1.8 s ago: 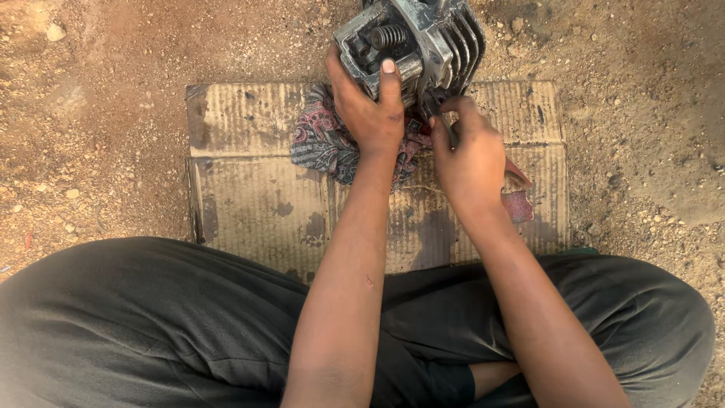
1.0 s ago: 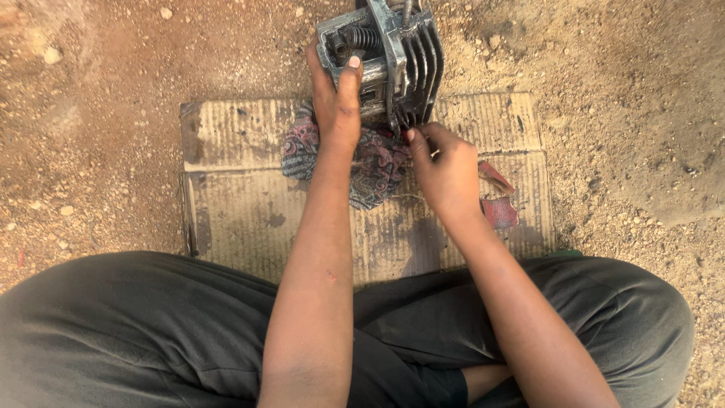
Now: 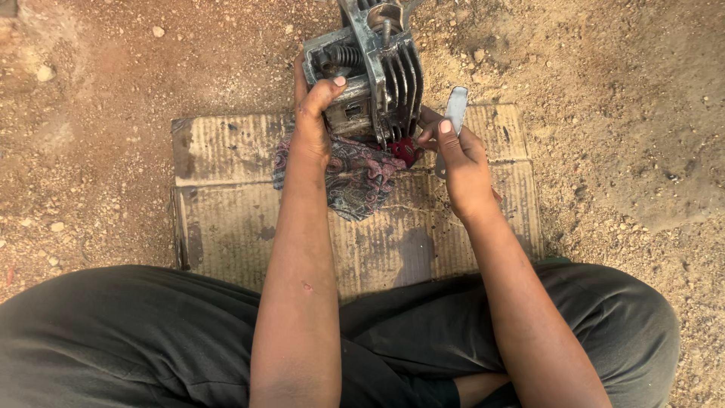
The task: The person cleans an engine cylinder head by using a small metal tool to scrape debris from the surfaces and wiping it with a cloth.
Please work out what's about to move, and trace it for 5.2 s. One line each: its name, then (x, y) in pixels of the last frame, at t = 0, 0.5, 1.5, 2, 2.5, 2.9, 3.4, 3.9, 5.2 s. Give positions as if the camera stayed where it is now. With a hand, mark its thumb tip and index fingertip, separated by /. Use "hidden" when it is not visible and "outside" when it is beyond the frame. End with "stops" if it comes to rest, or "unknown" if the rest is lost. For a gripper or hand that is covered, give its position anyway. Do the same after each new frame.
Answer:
finned metal cylinder head: (368, 70) (369, 71) (414, 69) (413, 70) (412, 72) (415, 69) (413, 69) (419, 67) (424, 63)
flat metal scraper blade: (452, 122) (460, 114) (530, 106) (447, 159) (452, 149) (448, 140) (429, 144) (454, 132) (463, 140)
left hand: (340, 88)/(301, 51) (335, 88)/(306, 57) (346, 90)/(363, 65) (346, 90)/(349, 64) (347, 88)/(358, 63) (355, 86)/(364, 60) (354, 89)/(362, 61) (365, 90)/(361, 63) (370, 92)/(361, 62)
right hand: (445, 121)/(424, 137) (446, 125)/(428, 139) (511, 115)/(495, 135) (437, 159)/(451, 173) (449, 143)/(456, 169) (444, 142)/(452, 167) (428, 151)/(434, 171) (455, 134)/(458, 149) (456, 132)/(461, 145)

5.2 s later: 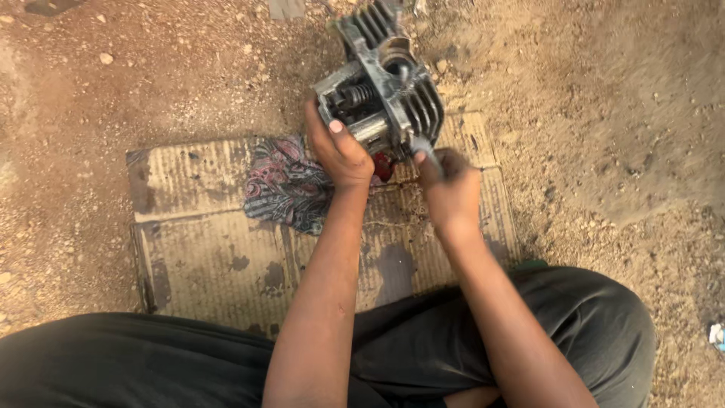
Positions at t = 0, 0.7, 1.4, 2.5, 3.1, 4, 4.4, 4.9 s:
finned metal cylinder head: (382, 85) (384, 82) (386, 82) (430, 147) (414, 127) (425, 139) stops
flat metal scraper blade: (427, 158) (451, 136) (493, 126) hidden (512, 147) (506, 171) (489, 176) (492, 176)
left hand: (331, 119)/(319, 86) (337, 116)/(325, 85) (339, 118)/(322, 85) (429, 104)/(443, 58) (399, 51)/(397, 44) (414, 71)/(424, 55) (424, 76)/(423, 69) (430, 76)/(430, 70)
right hand: (420, 151)/(425, 162) (459, 147)/(461, 142) (499, 127)/(483, 125) (420, 175)/(400, 160) (515, 150)/(502, 135) (503, 181)/(498, 166) (504, 184)/(496, 178) (507, 181)/(500, 175)

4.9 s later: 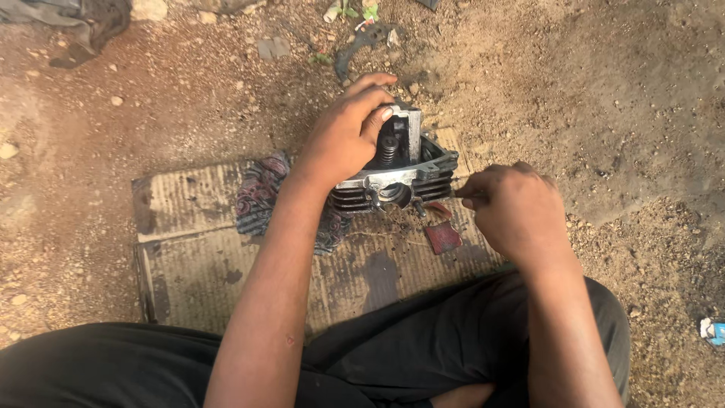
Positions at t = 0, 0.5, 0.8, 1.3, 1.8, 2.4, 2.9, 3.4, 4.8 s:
finned metal cylinder head: (393, 167) (396, 163) (394, 160) (393, 157) (394, 156) (396, 145) (400, 130) (394, 127) (395, 124)
flat metal scraper blade: (458, 194) (461, 193) (458, 194) (457, 189) (459, 188) (501, 144) (441, 167) (419, 159) (442, 138)
left hand: (390, 110)/(391, 105) (388, 106)/(388, 99) (386, 105)/(388, 96) (384, 100)/(384, 91) (382, 99)/(382, 91) (373, 89)/(360, 80) (363, 78)/(352, 86) (353, 69)/(344, 76) (353, 66)/(344, 78)
right hand: (471, 197)/(465, 192) (472, 197)/(464, 191) (474, 196)/(464, 189) (470, 198)/(465, 193) (469, 191)/(465, 187) (512, 163)/(510, 159) (452, 175)/(455, 175) (424, 170)/(436, 167) (421, 165)/(423, 169)

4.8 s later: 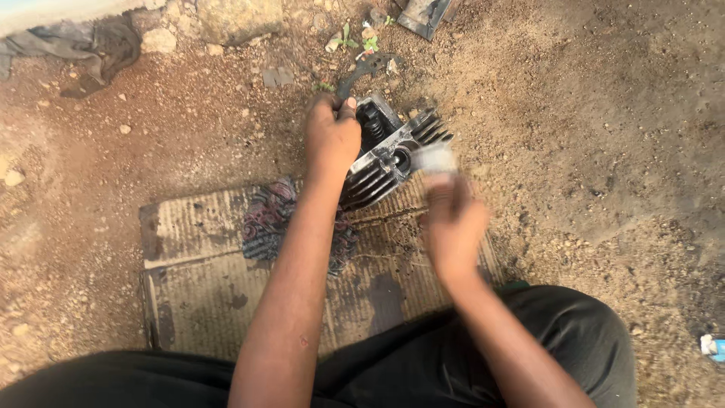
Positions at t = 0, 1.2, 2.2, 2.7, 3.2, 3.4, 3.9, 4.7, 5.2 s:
finned metal cylinder head: (391, 150) (390, 144) (386, 146) (390, 147) (390, 152) (391, 149) (392, 173) stops
flat metal scraper blade: (435, 162) (439, 192) (391, 194) (446, 183) (372, 238) (469, 166) (417, 196) (404, 188) (430, 178)
left hand: (351, 98)/(343, 109) (345, 101)/(340, 107) (343, 104)/(338, 103) (346, 101)/(339, 102) (351, 101)/(344, 103) (370, 104)/(356, 101) (393, 137)/(387, 108) (395, 139)/(384, 115) (394, 142)/(381, 119)
right hand: (417, 187)/(419, 191) (421, 199)/(413, 190) (394, 201)/(400, 196) (439, 206)/(430, 217) (393, 237)/(392, 242) (469, 178)/(462, 189) (423, 213)/(414, 176) (420, 205)/(401, 178) (432, 186)/(417, 169)

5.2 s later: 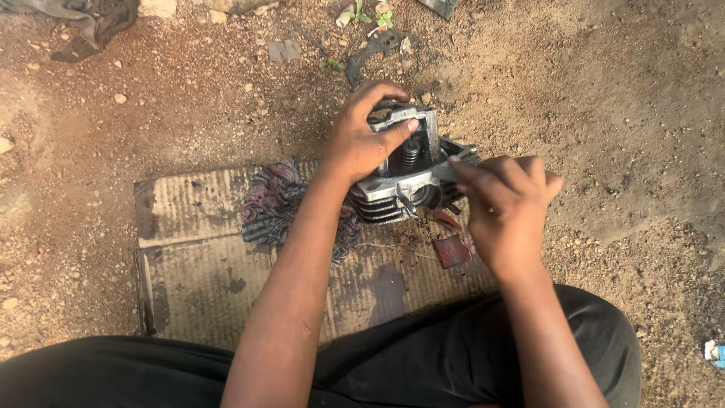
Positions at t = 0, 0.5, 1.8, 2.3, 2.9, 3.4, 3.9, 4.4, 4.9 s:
finned metal cylinder head: (406, 165) (407, 166) (394, 167) (393, 167) (399, 157) (398, 157) (404, 168) (440, 205) (424, 182)
flat metal scraper blade: (451, 171) (421, 181) (528, 149) (478, 180) (481, 170) (415, 264) (364, 332) stops
folded reddish-brown sandpaper strip: (446, 219) (446, 219) (446, 219) (446, 219) (446, 219) (446, 219) (489, 196) (539, 168) (445, 220)
left hand: (414, 129)/(402, 103) (417, 126)/(405, 99) (394, 134)/(376, 51) (392, 134)/(371, 51) (394, 124)/(368, 49) (393, 122)/(371, 48) (398, 135)/(371, 59) (436, 218)/(427, 151) (435, 191)/(411, 131)
right hand: (455, 182)/(442, 163) (441, 207)/(427, 176) (537, 159)/(534, 149) (492, 180)/(491, 177) (483, 169)/(484, 163) (421, 271)/(411, 256) (451, 213)/(455, 219) (528, 176)/(531, 167) (440, 221)/(448, 214)

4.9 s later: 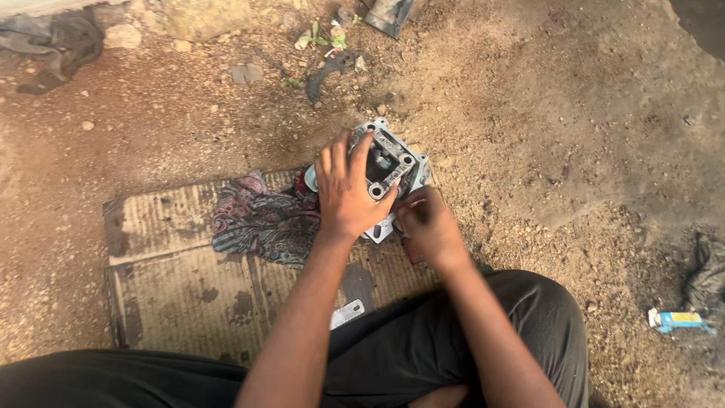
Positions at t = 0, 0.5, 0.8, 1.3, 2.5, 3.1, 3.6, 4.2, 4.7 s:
folded reddish-brown sandpaper strip: (406, 210) (415, 195) (404, 207) (385, 227) hidden hidden hidden hidden (387, 221)
left hand: (394, 183)/(367, 130) (399, 210)/(375, 162) (398, 208)/(376, 158) (393, 206)/(375, 149) (395, 199)/(374, 147) (392, 199)/(383, 140) (386, 193)/(376, 136) (389, 195)/(377, 140) (396, 192)/(381, 135)
right hand: (401, 211)/(409, 205) (415, 202)/(419, 199) (431, 206)/(431, 209) (388, 235)/(394, 227) (413, 213)/(417, 204) (418, 195)/(419, 193) (417, 213)/(417, 203) (424, 198)/(422, 206) (392, 226)/(394, 215)

